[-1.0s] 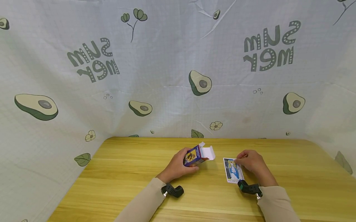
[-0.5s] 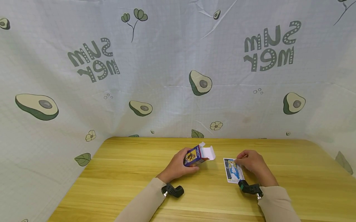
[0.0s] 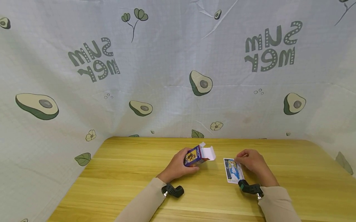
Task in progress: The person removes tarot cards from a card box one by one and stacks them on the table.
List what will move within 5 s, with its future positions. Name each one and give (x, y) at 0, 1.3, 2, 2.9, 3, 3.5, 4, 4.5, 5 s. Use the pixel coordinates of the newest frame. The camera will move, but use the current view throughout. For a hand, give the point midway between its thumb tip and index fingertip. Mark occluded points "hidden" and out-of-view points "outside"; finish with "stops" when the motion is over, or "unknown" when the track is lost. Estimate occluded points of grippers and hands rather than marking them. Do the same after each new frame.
right hand: (245, 160) (227, 146) (216, 149) (212, 155) (212, 155) (212, 157) (212, 157) (213, 157) (215, 155)

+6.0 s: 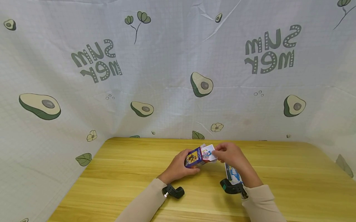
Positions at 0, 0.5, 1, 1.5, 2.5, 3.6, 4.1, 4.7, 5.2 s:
tarot card with a standing figure in blue holding a cup: (208, 154) (209, 153) (210, 153) (212, 153) (217, 151) (224, 149) (229, 147) (233, 146) (236, 155)
right hand: (221, 154) (223, 152) (226, 151) (228, 152) (235, 149) (243, 145) (247, 142) (250, 144) (249, 146)

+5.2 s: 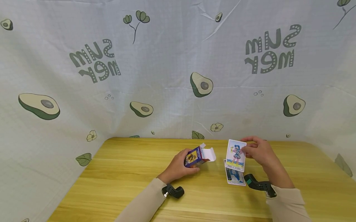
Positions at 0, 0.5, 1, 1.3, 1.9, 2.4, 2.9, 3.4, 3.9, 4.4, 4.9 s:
tarot card with a standing figure in blue holding a cup: (236, 155) (237, 162) (237, 168) (237, 169) (236, 170) (235, 170) (235, 172) (235, 172) (235, 170) (234, 172) (234, 173)
right hand: (249, 146) (246, 152) (245, 157) (245, 158) (245, 160) (245, 161) stops

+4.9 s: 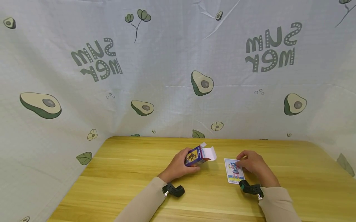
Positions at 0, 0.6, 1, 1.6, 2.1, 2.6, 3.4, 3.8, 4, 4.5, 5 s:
right hand: (245, 163) (245, 162) (242, 156) (233, 151) (225, 146) (219, 146) (215, 153) (213, 156) stops

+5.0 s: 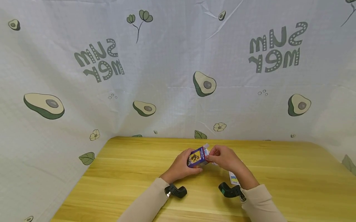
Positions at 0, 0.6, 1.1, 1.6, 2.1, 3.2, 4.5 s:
tarot card with a knight on horseback: hidden (207, 151) (208, 153) (209, 153) (210, 153) (213, 152) (219, 150)
right hand: (216, 158) (217, 159) (219, 158) (221, 157) (224, 155) (230, 153) (240, 150)

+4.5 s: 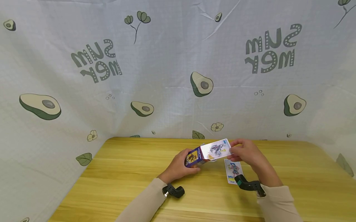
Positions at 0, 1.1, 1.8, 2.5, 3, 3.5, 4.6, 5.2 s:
tarot card with a knight on horseback: (216, 150) (224, 147) (230, 147) (233, 146) (236, 149) (236, 154) (236, 160) (237, 165)
right hand: (237, 149) (245, 147) (248, 145) (250, 146) (250, 146) (250, 147) (247, 150) (247, 156)

